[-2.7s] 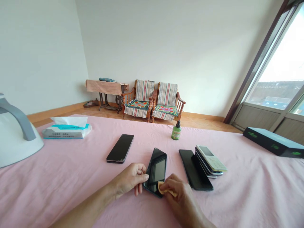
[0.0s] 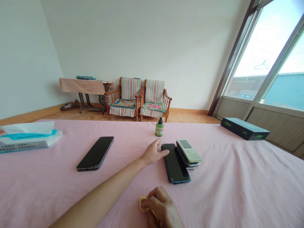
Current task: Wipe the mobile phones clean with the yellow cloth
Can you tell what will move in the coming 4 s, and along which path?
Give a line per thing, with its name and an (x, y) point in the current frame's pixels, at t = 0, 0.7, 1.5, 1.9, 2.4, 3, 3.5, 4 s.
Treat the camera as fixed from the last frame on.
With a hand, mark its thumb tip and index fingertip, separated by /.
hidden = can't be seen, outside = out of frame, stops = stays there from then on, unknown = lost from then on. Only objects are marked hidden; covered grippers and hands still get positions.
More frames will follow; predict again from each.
yellow cloth: (143, 204) (197, 192) (193, 196) (188, 194) (168, 203) (148, 190) (149, 189) (149, 187)
black smartphone: (96, 153) (96, 153) (96, 153) (96, 153) (96, 153) (100, 151) (113, 157) (120, 178)
left hand: (169, 152)/(164, 138) (165, 190)/(170, 181) (165, 194)/(172, 181) (167, 193)/(171, 182) (134, 175)/(138, 161) (101, 158)/(94, 143) (111, 167)/(110, 146) (123, 187)/(126, 154)
right hand: (147, 207)/(142, 211) (195, 185)/(188, 184) (190, 194)/(183, 193) (185, 193)/(179, 193) (165, 202)/(155, 199) (142, 188)/(138, 191) (145, 188)/(139, 187) (147, 187)/(140, 187)

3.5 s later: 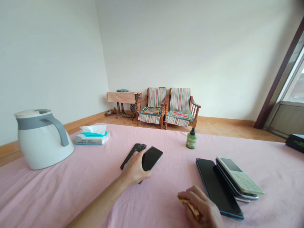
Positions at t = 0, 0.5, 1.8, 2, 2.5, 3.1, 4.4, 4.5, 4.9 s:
yellow cloth: (189, 206) (189, 204) (170, 170) (169, 172) (170, 171) (169, 172) (163, 169) (163, 169) (163, 171)
black smartphone: (149, 161) (158, 184) (172, 201) stops
left hand: (148, 171)/(146, 150) (161, 194)/(161, 161) outside/(163, 173) outside/(163, 172) outside/(164, 177) outside/(169, 185) (165, 223)/(171, 191) (165, 227)/(171, 191) (166, 227)/(170, 193)
right hand: (185, 203)/(178, 200) (186, 202)/(178, 200) (174, 172)/(168, 176) (173, 174)/(167, 179) (174, 173)/(167, 174) (174, 175)/(166, 175) (169, 171)/(162, 175) stops

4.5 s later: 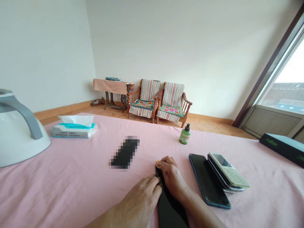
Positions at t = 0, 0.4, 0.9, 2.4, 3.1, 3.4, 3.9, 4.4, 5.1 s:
yellow cloth: (158, 165) (158, 168) (157, 166) (167, 164) (171, 165) (176, 182) (174, 174) (179, 194) (167, 162)
black smartphone: (169, 199) (168, 199) (169, 200) (172, 197) (172, 195) (171, 194) (170, 191) (171, 192) (171, 189)
left hand: outside/(167, 188) (162, 227)/(166, 191) outside/(167, 192) outside/(168, 194) outside/(168, 190) outside/(167, 187) outside/(166, 185) outside/(166, 186) outside/(166, 183)
right hand: (164, 168)/(157, 173) (164, 169)/(156, 172) (162, 169)/(155, 174) (171, 167)/(163, 167) (177, 168)/(169, 170) (184, 189)/(176, 194) (182, 181)/(174, 184) (189, 204)/(181, 211) (172, 167)/(164, 169)

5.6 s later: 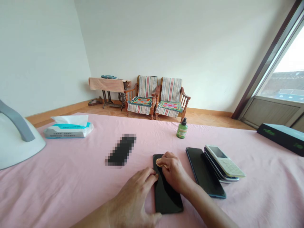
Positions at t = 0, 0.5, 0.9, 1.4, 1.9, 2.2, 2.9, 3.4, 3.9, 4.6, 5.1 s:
yellow cloth: (159, 163) (156, 162) (159, 162) (160, 158) (158, 162) (155, 159) (153, 157) (154, 162) (155, 156) (162, 156) (164, 158)
right hand: (165, 166)/(157, 170) (162, 165)/(154, 168) (165, 166)/(157, 169) (165, 163)/(157, 166) (164, 164)/(155, 165) (160, 162)/(152, 165) (158, 163)/(152, 167) (158, 164)/(151, 168) (161, 163)/(154, 164) (168, 162)/(158, 161) (169, 163)/(161, 166)

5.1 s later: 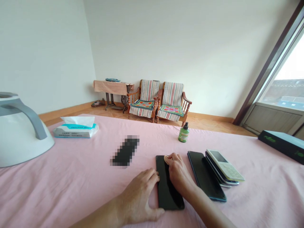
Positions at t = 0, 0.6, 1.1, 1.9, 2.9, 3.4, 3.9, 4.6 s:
yellow cloth: (167, 160) (169, 164) (173, 181) (161, 157) (157, 161) (158, 162) (158, 182) (164, 173)
left hand: (161, 217)/(163, 182) (161, 217)/(163, 182) (161, 217)/(163, 182) (161, 215)/(163, 181) (161, 216)/(162, 182) (160, 215)/(161, 178) (160, 216)/(159, 159) (161, 217)/(161, 167)
right hand: (172, 165)/(164, 167) (175, 168)/(167, 171) (181, 191)/(167, 188) (166, 161)/(158, 164) (163, 165)/(157, 170) (163, 165)/(156, 170) (169, 191)/(155, 195) (171, 181)/(161, 182)

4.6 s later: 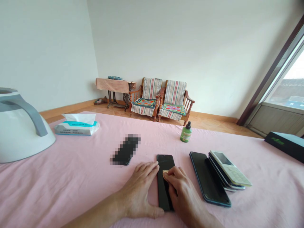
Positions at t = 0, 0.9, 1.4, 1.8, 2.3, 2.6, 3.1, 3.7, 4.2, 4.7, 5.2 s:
yellow cloth: (165, 174) (167, 163) (163, 160) (163, 162) (164, 164) (162, 166) (171, 163) (170, 161) (164, 165) (166, 165) (163, 168)
left hand: (161, 220)/(162, 167) (164, 219)/(162, 167) (164, 220)/(161, 167) (165, 219)/(162, 168) (165, 220)/(162, 168) (165, 219)/(161, 168) (166, 219)/(162, 168) (166, 217)/(162, 168) (165, 220)/(163, 168) (167, 222)/(162, 169) (165, 214)/(161, 167)
right hand: (172, 183)/(162, 184) (171, 167)/(164, 172) (167, 164)/(161, 168) (168, 167)/(160, 171) (170, 169)/(161, 171) (168, 172)/(159, 173) (175, 168)/(167, 169) (175, 165)/(166, 164) (170, 168)/(161, 167) (170, 169)/(162, 168) (168, 172)/(160, 172)

